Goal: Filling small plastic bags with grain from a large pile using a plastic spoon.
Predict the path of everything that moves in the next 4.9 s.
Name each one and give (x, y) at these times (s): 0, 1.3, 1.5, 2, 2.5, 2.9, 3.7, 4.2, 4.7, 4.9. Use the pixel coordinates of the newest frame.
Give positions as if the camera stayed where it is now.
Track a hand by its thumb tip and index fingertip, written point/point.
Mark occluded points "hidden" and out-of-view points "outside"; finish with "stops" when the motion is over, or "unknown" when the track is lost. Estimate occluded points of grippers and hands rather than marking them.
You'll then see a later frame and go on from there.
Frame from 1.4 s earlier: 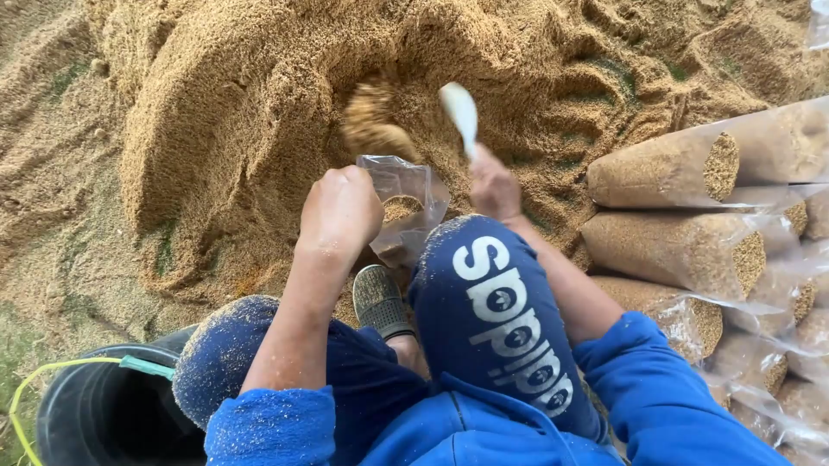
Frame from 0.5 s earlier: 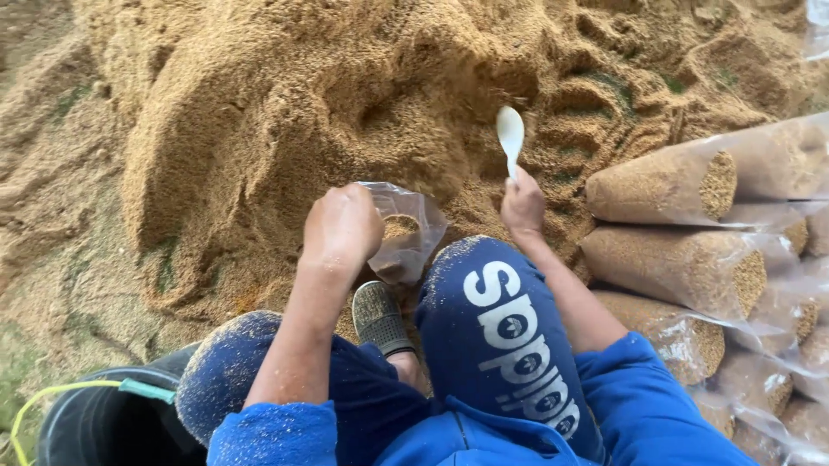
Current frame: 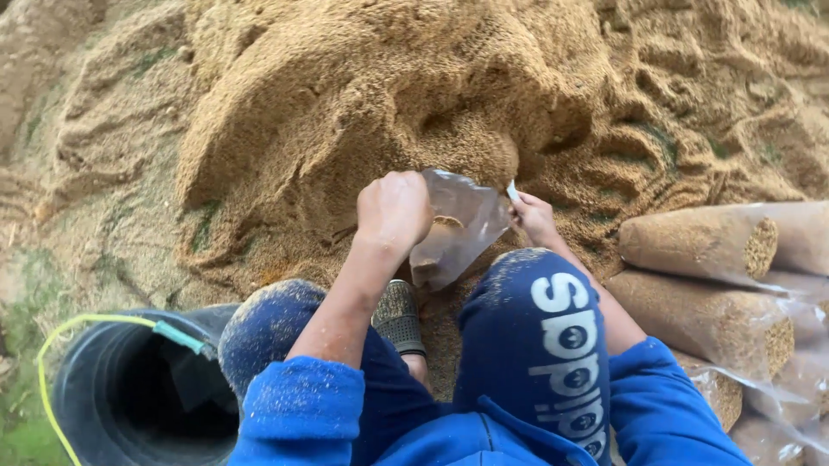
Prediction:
white plastic spoon: (512, 189) (561, 128) (579, 139) (534, 168) (554, 142) (498, 168) (470, 149) (478, 164) (472, 189) (463, 194)
clear plastic bag partly filled with grain: (456, 229) (460, 230) (463, 224) (467, 220) (472, 223) (467, 224) (461, 234) (456, 243) (454, 244) (458, 250)
left hand: (413, 198)/(410, 205) (428, 194)/(427, 198) (425, 197)/(423, 202) (428, 195)/(427, 198) (437, 183)/(439, 186) (437, 175)/(442, 178) (424, 211)/(436, 218) (416, 226)/(419, 226) (416, 216)/(418, 217) (420, 228)/(419, 230)
right hand: (511, 198)/(510, 190) (590, 157)/(583, 148) (592, 171)/(589, 165) (533, 174)/(534, 169) (578, 155)/(570, 146) (538, 178)/(535, 171) (499, 191)/(505, 202) (505, 221)/(509, 226) (500, 227)/(512, 219) (481, 224)/(499, 221)

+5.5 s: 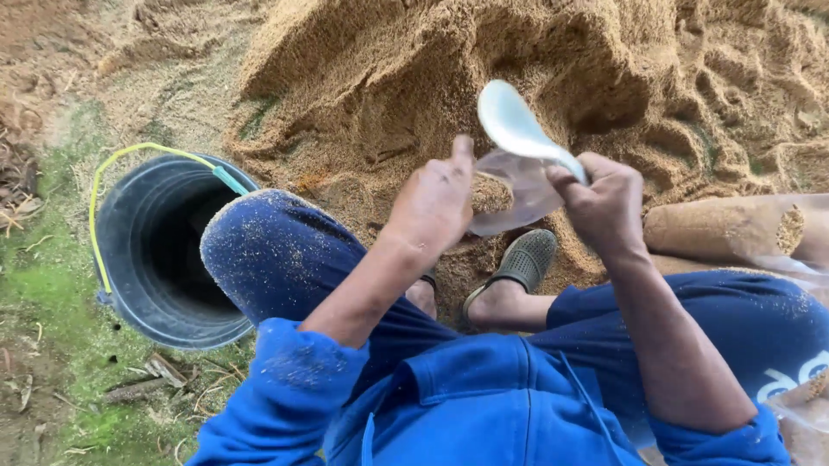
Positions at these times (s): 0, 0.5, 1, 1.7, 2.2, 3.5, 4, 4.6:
white plastic spoon: (525, 132) (512, 154) (524, 139) (537, 151) (520, 136) (549, 203) (533, 174) (578, 152)
clear plastic bag partly filled with grain: (508, 194) (494, 205) (496, 194) (481, 203) (487, 201) (486, 213) (504, 201) (509, 187)
left hand: (453, 176)/(451, 138) (445, 175)/(450, 149) (450, 178)/(452, 179) (426, 182)/(420, 188) (456, 170)/(443, 173) (478, 153)/(472, 157) (468, 181)/(461, 174) (467, 168)/(469, 153)
right hand: (554, 166)/(561, 190) (533, 187)/(549, 211) (538, 167)/(544, 173) (546, 173)/(541, 174) (531, 146)/(527, 145) (576, 218)/(564, 223) (584, 196)/(577, 198) (595, 174)/(591, 176)

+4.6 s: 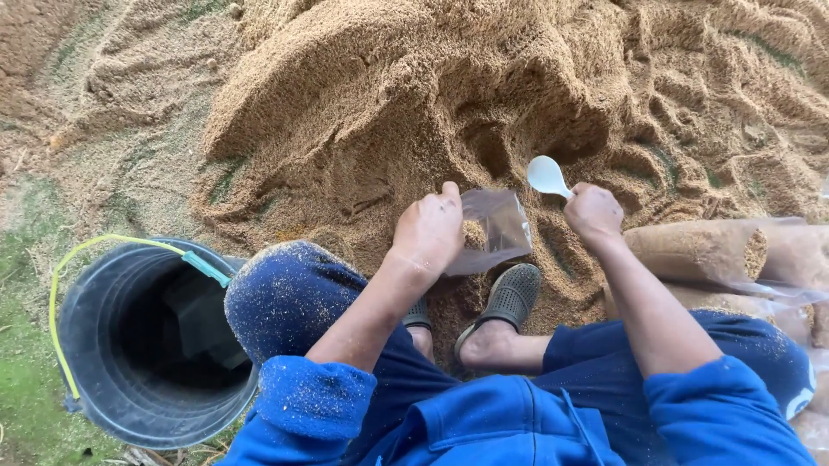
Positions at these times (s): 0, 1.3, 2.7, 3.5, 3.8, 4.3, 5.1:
white plastic spoon: (552, 180) (570, 179) (533, 166) (545, 160) (573, 176) (521, 182) (514, 203)
left hand: (444, 217)/(445, 200) (451, 218)/(451, 174) (445, 218)/(447, 181) stops
right hand: (570, 201)/(566, 202) (591, 195)/(583, 187) (545, 183)/(543, 178) (560, 175)/(558, 163) (599, 192)/(588, 181) (565, 204)/(567, 201) (515, 214)/(514, 207)

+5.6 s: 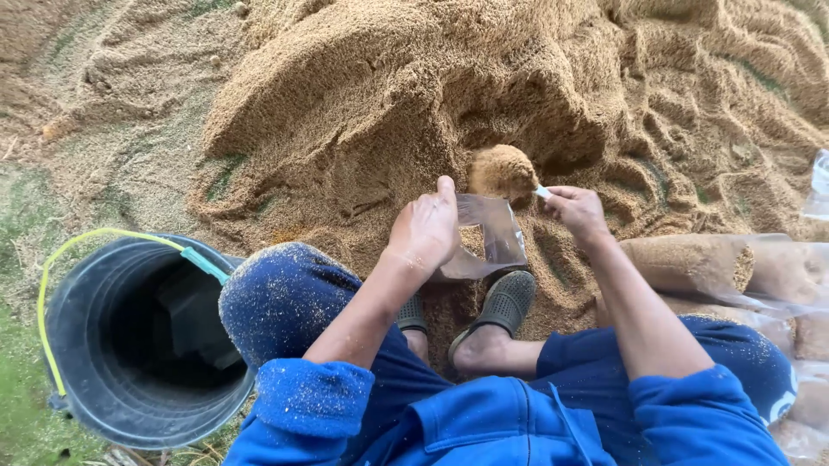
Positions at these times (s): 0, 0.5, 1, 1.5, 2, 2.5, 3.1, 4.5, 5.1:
white plastic spoon: (538, 189) (566, 195) (518, 188) (512, 188) (488, 179) (552, 170) (499, 213) (477, 249) (478, 253)
clear plastic bag partly filled with grain: (482, 238) (481, 240) (482, 237) (483, 230) (480, 236) (484, 240) (481, 238) (463, 258) (472, 257)
left hand: (437, 217)/(439, 189) (443, 208)/(439, 180) (440, 214)/(442, 189) (441, 216)/(440, 186) (436, 220)/(436, 187) (444, 219)/(444, 188) (447, 212)/(446, 188) (441, 227)/(441, 207) (439, 222)/(435, 217)
right hand: (545, 202)/(540, 192) (588, 208)/(577, 198) (562, 206)/(557, 204) (528, 204)/(527, 202) (495, 190)/(495, 184) (571, 189)/(567, 173) (544, 239)/(528, 234) (504, 273)/(499, 253) (513, 259)/(504, 249)

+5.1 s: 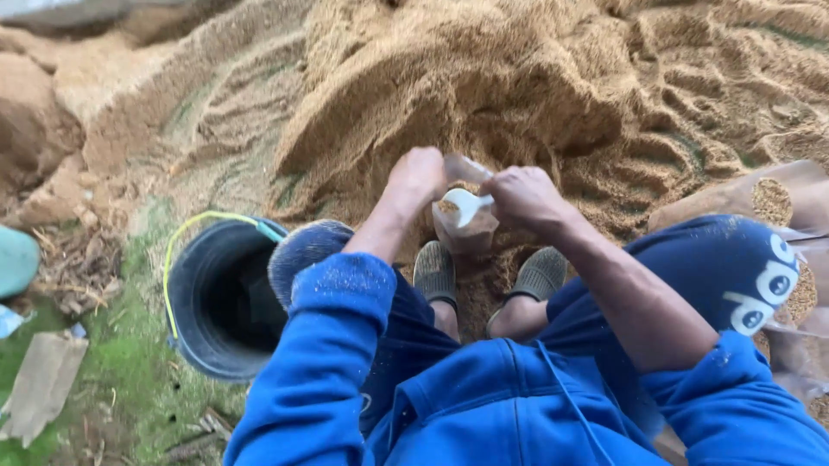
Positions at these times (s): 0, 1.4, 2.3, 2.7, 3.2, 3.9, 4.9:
white plastic spoon: (469, 205) (506, 142) (478, 142) (491, 119) (481, 157) (448, 198) (477, 153)
clear plastic bag partly filled with grain: (465, 210) (445, 192) (451, 195) (443, 192) stops
left hand: (433, 181)/(432, 181) (414, 194)/(409, 160) (418, 188)/(416, 160) (411, 171)/(407, 168) (415, 186)/(404, 186) (414, 184)/(417, 193) (404, 194)/(411, 203)
right hand: (499, 205)/(492, 200) (529, 148)/(535, 154) (489, 147)/(486, 146) (508, 121)/(502, 119) (503, 161)/(492, 157) (470, 197)/(469, 203) (478, 160)/(475, 155)

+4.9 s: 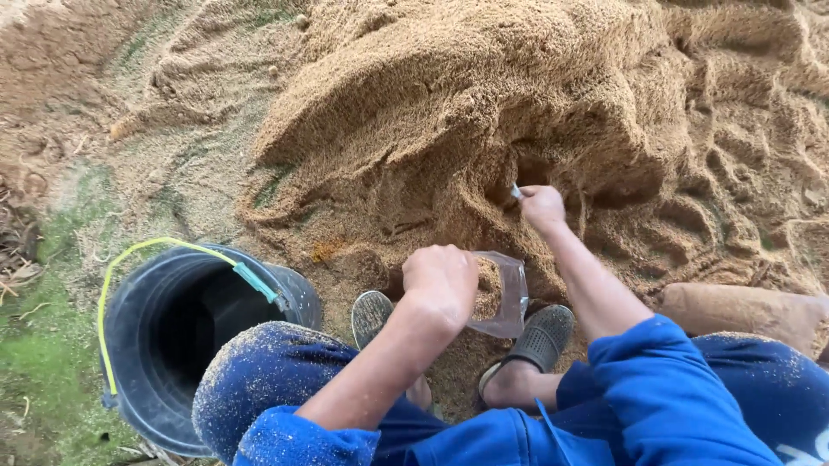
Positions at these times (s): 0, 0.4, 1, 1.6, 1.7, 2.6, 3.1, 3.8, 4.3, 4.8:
white plastic spoon: (516, 192) (541, 194) (597, 229) (519, 278) (506, 288) (574, 223) (539, 187) (543, 187) (582, 209) (506, 272)
left hand: (444, 277)/(449, 287) (456, 267)/(456, 276) (467, 259)/(453, 262) (466, 249)/(466, 253) (464, 249)/(467, 254) (469, 267)/(456, 272) (462, 272)/(459, 283) (462, 263)/(458, 272) (463, 259)/(454, 260) (455, 256)/(452, 258)
right hand: (515, 201)/(512, 192) (549, 203)/(546, 194) (622, 240)/(606, 233) (577, 299)/(564, 299) (544, 304)/(538, 308) (632, 235)/(621, 228) (552, 197)/(547, 189) (555, 198)/(553, 184) (609, 219)/(595, 204) (543, 291)/(544, 289)

